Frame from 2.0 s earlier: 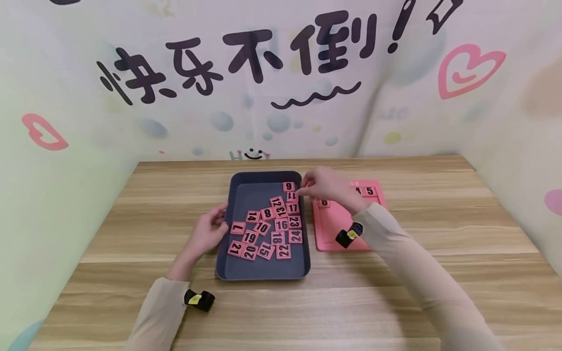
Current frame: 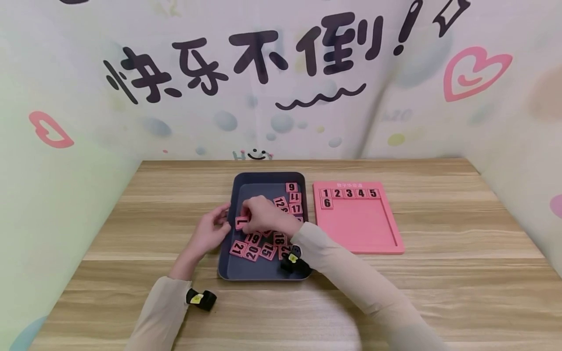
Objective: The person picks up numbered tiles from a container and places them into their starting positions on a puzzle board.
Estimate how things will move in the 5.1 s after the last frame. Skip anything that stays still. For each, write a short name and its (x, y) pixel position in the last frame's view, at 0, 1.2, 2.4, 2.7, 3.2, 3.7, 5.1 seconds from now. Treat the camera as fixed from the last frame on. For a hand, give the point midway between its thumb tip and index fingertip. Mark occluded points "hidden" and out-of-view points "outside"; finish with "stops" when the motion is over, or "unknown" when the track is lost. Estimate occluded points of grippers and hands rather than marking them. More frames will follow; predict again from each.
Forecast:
pink number 7 tile: (241, 223) (315, 197) (340, 204) (339, 203) (339, 203) hidden (339, 202)
right hand: (242, 224) (315, 200) (342, 213) (343, 210) (344, 211) (308, 195) (266, 212)

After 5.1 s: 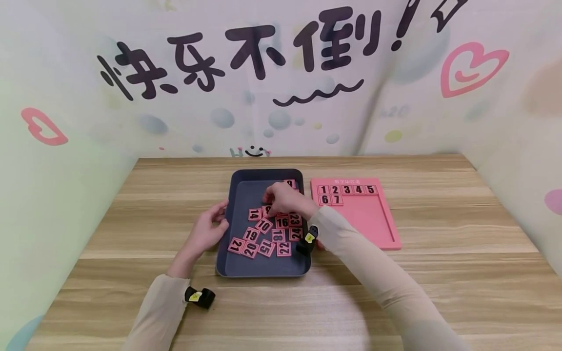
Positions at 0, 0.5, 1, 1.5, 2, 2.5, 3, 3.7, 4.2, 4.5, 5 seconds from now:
pink number 8 tile: (267, 211) (266, 208) (273, 196) (304, 192) (345, 199) (353, 206) (354, 208) (350, 202) stops
right hand: (264, 209) (264, 210) (271, 197) (303, 194) (342, 203) (350, 210) (353, 211) (353, 209) (353, 206) (342, 190) (292, 180)

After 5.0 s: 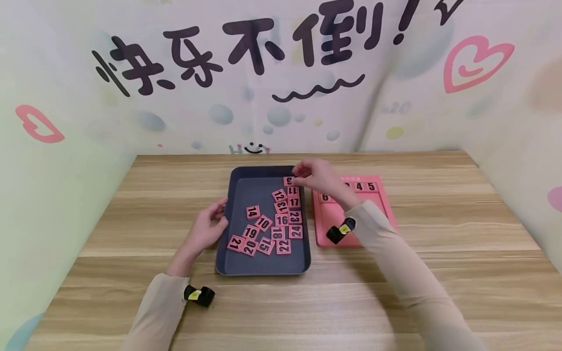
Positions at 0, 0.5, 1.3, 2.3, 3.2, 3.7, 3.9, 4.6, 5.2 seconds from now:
pink number 9 tile: (289, 180) (286, 181) hidden (280, 187) (275, 187) (271, 188) (270, 188) (270, 187) (289, 175)
right hand: (292, 178) (280, 178) (273, 185) (274, 179) (275, 184) (272, 184) (273, 185) (270, 187) (292, 178)

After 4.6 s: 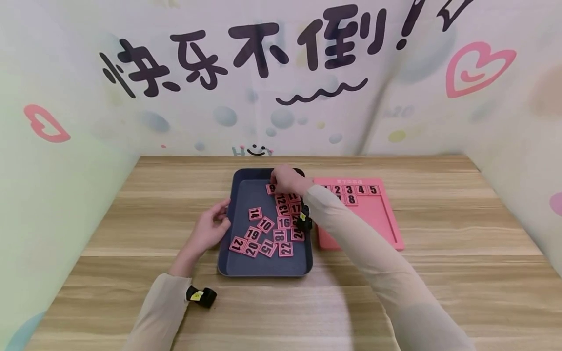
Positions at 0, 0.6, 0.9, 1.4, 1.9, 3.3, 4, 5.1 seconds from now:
pink number 9 tile: (272, 189) (292, 177) (330, 178) (369, 201) (364, 199) stops
right hand: (272, 188) (294, 180) (330, 182) (369, 203) (367, 202) (275, 200) (262, 212) (262, 224)

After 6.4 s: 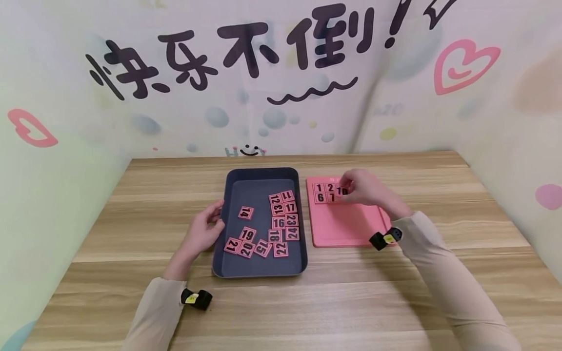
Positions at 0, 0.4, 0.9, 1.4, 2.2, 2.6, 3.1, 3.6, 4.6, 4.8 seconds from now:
pink number 10 tile: (342, 191) (369, 195) stops
pink number 11 tile: (286, 195) (286, 195) (286, 195) (286, 195) (286, 195) (286, 195) (285, 194) (282, 192) (327, 202) (328, 209)
right hand: (340, 194) (366, 196) (369, 197) (370, 199) (301, 183) (281, 192) (280, 193) (277, 192) (319, 205) (321, 211)

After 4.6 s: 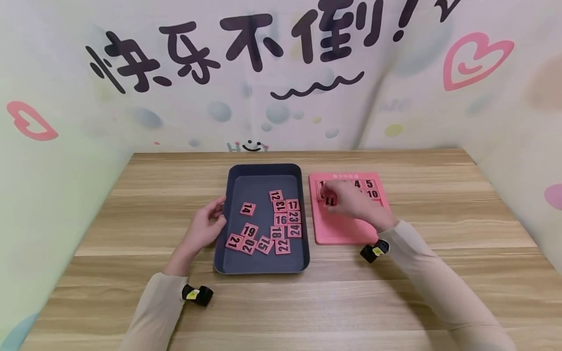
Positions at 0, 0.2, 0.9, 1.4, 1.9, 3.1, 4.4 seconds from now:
pink number 11 tile: (330, 200) (331, 206) (334, 212) (329, 208) (325, 206) hidden hidden
right hand: (322, 202) (323, 209) (330, 214) (331, 215) (329, 213) (279, 191) (272, 194)

